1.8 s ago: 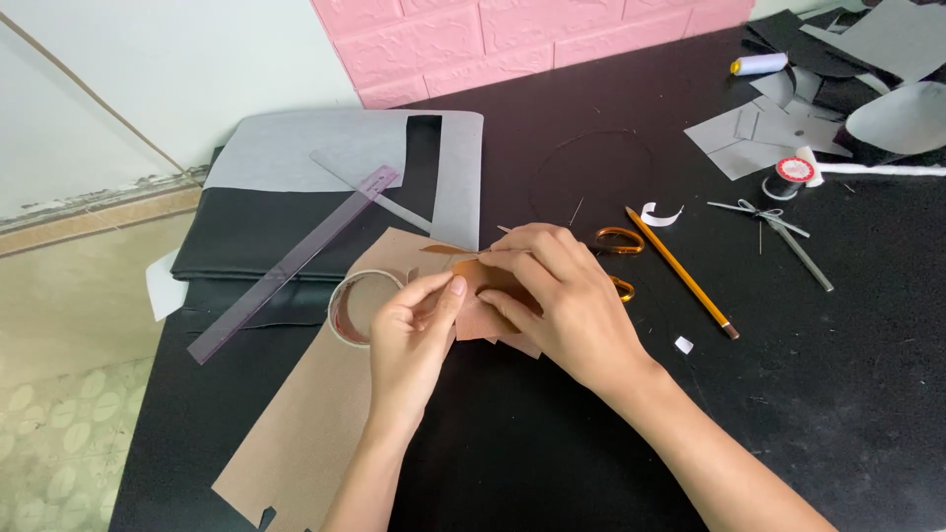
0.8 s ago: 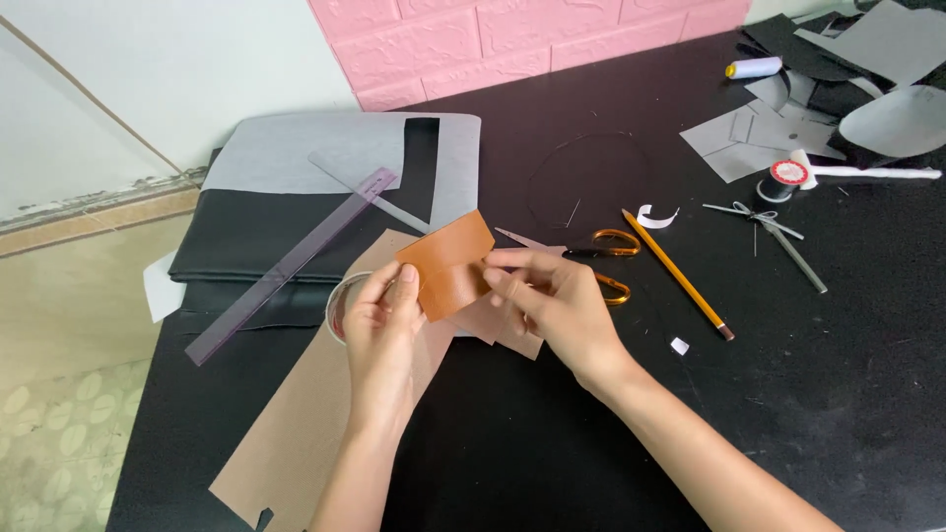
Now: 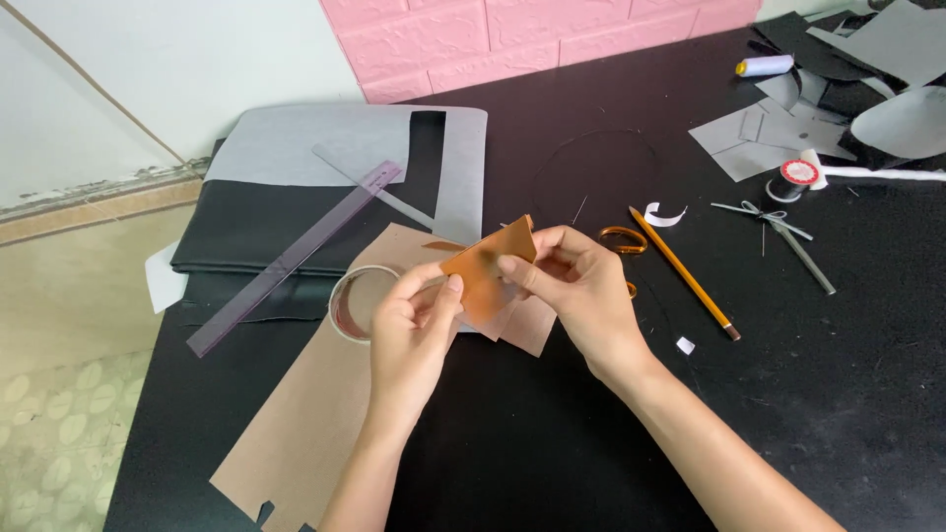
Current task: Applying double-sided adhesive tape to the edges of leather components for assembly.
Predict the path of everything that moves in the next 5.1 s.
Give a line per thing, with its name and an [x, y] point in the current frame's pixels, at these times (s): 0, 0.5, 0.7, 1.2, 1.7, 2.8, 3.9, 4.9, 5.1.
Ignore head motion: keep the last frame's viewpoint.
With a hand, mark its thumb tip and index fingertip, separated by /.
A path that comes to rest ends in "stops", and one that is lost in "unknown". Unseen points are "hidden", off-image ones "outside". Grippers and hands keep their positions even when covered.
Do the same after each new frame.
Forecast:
brown leather rectangle: [491, 254] [500, 311] [492, 293] [465, 279] [504, 280] [502, 297] [507, 296] stops
wavy-edged brown leather piece: [485, 291] [497, 328] [488, 315] [475, 383] [497, 319] [515, 312] stops
left hand: [464, 280]/[456, 265] [459, 265]/[491, 288] [469, 276]/[474, 300] [433, 260]/[457, 265] [480, 286]/[485, 277] stops
right hand: [498, 262]/[513, 260] [483, 303]/[489, 289] [481, 306]/[482, 319] [487, 396]/[472, 375] [484, 275]/[476, 268] [477, 279]/[483, 269] stops

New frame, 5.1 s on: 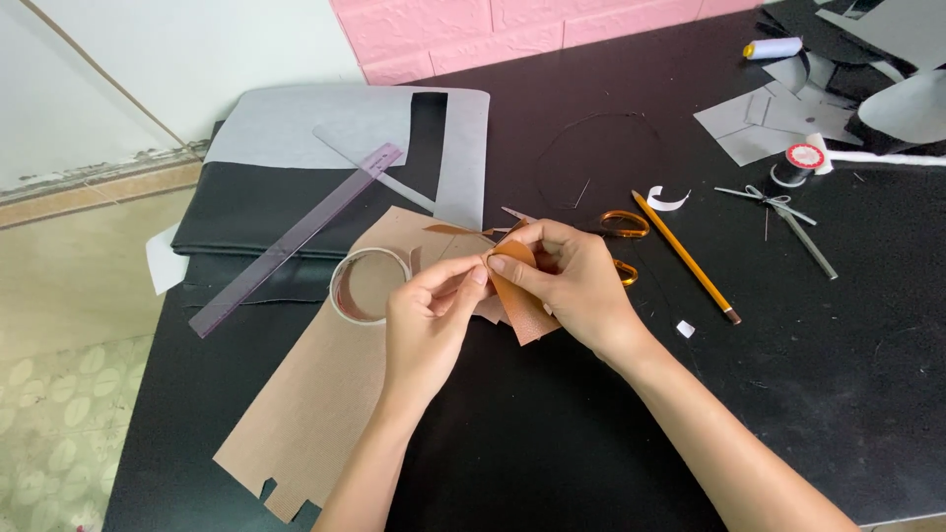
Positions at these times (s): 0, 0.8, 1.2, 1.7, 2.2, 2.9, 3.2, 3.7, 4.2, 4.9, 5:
brown leather rectangle: [511, 281] [515, 274] [518, 267] [521, 266] [516, 262] [512, 264] [512, 265] [513, 264] [508, 245] stops
wavy-edged brown leather piece: [522, 296] [523, 295] [518, 292] [515, 292] [522, 288] [521, 288] [521, 289] [518, 286] [512, 278] [501, 276] [501, 277]
left hand: [484, 271]/[490, 256] [494, 272]/[494, 252] [497, 274]/[494, 251] [490, 277]/[491, 254] [492, 274]/[490, 254] [494, 276]/[492, 253] [494, 276]/[492, 254] [493, 275]/[490, 250] [487, 273]/[483, 252] [477, 265]/[471, 246] [478, 264]/[472, 245]

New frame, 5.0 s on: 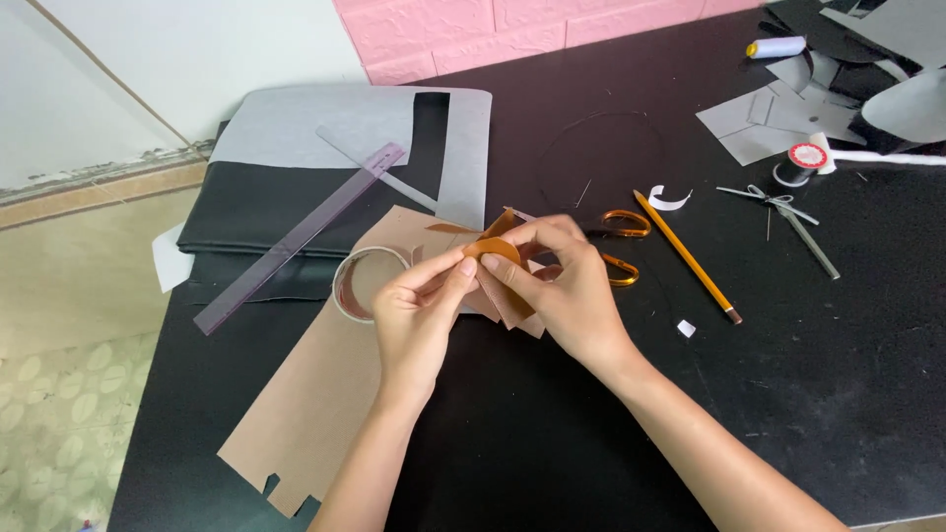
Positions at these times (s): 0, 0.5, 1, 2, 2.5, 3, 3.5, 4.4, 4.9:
brown leather rectangle: [504, 244] [489, 231] [493, 230] [486, 231] [485, 234] [487, 233] stops
wavy-edged brown leather piece: [503, 275] [481, 261] [474, 262] [471, 262] [468, 260] [469, 260] [477, 248] stops
left hand: [479, 262]/[473, 243] [449, 253]/[441, 234] [453, 251]/[445, 234] [441, 251]/[442, 235] [437, 252]/[437, 234] [443, 254]/[443, 236] [469, 253]/[469, 242] stops
right hand: [485, 260]/[501, 250] [490, 249]/[499, 243] [478, 280]/[483, 279] [474, 282]/[487, 270] [474, 290]/[488, 281] [477, 289]/[490, 283] [486, 276]/[498, 273] [487, 282]/[499, 275] [488, 288]/[501, 279]

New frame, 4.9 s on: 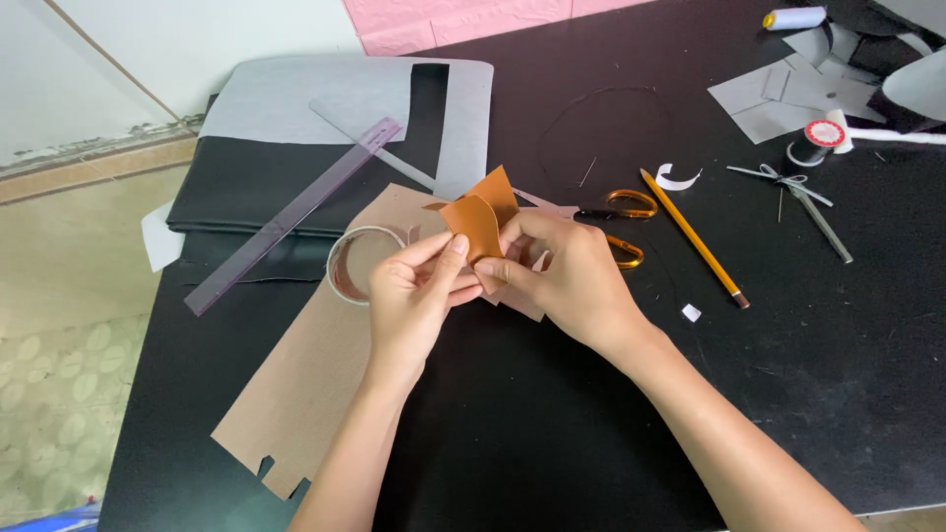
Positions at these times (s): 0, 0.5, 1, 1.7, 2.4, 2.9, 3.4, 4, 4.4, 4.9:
brown leather rectangle: [492, 208] [475, 207] [459, 184] [470, 214] [472, 206] [460, 194] [485, 220] [499, 250] stops
wavy-edged brown leather piece: [473, 231] [455, 228] [444, 210] [469, 242] [476, 238] [465, 223] [489, 226] hidden hidden hidden
left hand: [471, 238]/[464, 229] [447, 228]/[441, 220] [431, 223]/[424, 217] [439, 224]/[431, 217] [453, 227]/[460, 227] [460, 232]/[453, 220] [477, 233]/[467, 217] [467, 245]/[468, 231] [488, 260]/[486, 232] [489, 260]/[490, 234]
right hand: [487, 271]/[501, 261] [493, 257]/[531, 242] [466, 252]/[469, 261] [505, 223]/[502, 258] [515, 205]/[501, 220] [499, 222]/[492, 229] [489, 208]/[493, 240] [516, 250]/[481, 217] [519, 234]/[490, 223] [515, 253]/[485, 243]

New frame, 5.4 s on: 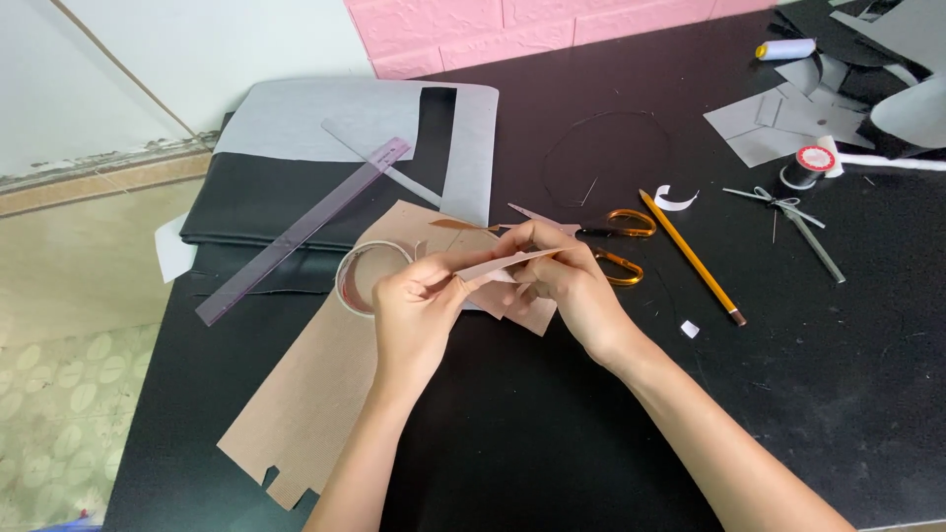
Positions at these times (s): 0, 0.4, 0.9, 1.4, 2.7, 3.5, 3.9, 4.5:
brown leather rectangle: [508, 263] [509, 262] [484, 248] [454, 241] [487, 309] stops
wavy-edged brown leather piece: hidden hidden [504, 272] [488, 271] [506, 248] [474, 233] [470, 226] [504, 232]
strip of double-sided tape: hidden hidden hidden hidden [507, 244] [477, 240] [478, 242] [506, 259]
left hand: [495, 269]/[498, 248] [478, 266]/[477, 242] [477, 269]/[483, 300] [435, 256]/[441, 256] [459, 258]/[466, 261] [463, 253]/[467, 249] [482, 259]/[485, 252] [478, 269]/[487, 268]
right hand: [522, 273]/[491, 256] [530, 252]/[509, 236] [517, 261]/[530, 199] [501, 275]/[517, 210] [528, 246]/[530, 198] [494, 262]/[486, 252] [495, 264]/[488, 255] [517, 248]/[516, 253]

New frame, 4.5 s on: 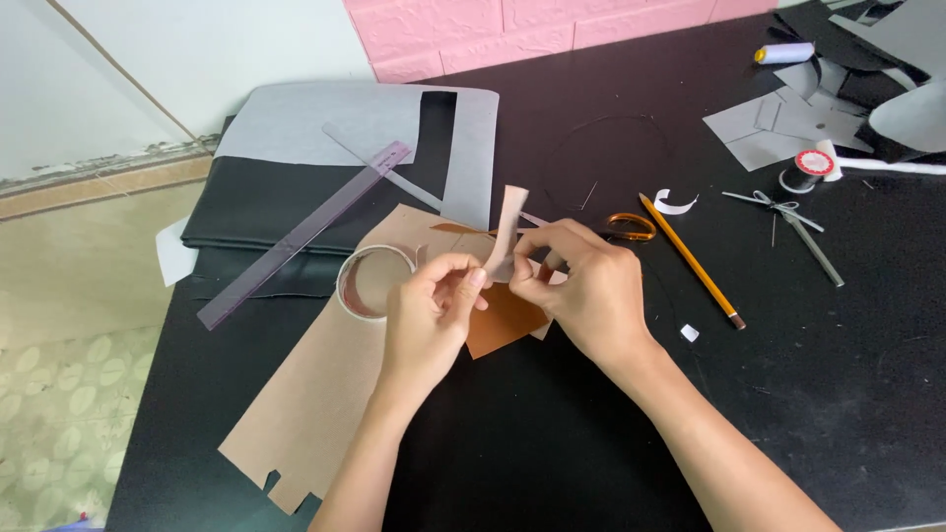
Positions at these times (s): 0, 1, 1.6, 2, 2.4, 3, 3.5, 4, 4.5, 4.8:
wavy-edged brown leather piece: [504, 236] [486, 257] [515, 327] stops
strip of double-sided tape: [506, 263] [633, 158] [549, 170] [495, 236] [492, 259] [503, 267] [512, 275] [491, 285] hidden hidden
left hand: [478, 272]/[487, 272] [464, 278]/[470, 279] [464, 268]/[461, 241] [485, 267]/[483, 233] [502, 269]/[497, 258] [501, 284]/[494, 289] [486, 269]/[500, 278] [491, 274]/[480, 295] [454, 252]/[457, 294] [488, 316]/[500, 285]
right hand: [517, 252]/[516, 257] [682, 157]/[672, 162] [590, 202]/[565, 191] [503, 265]/[495, 254] [488, 292]/[488, 285] [484, 299]/[469, 275] [507, 261]/[505, 255] [487, 269]/[478, 293] [498, 265]/[488, 280] [650, 170]/[632, 170]

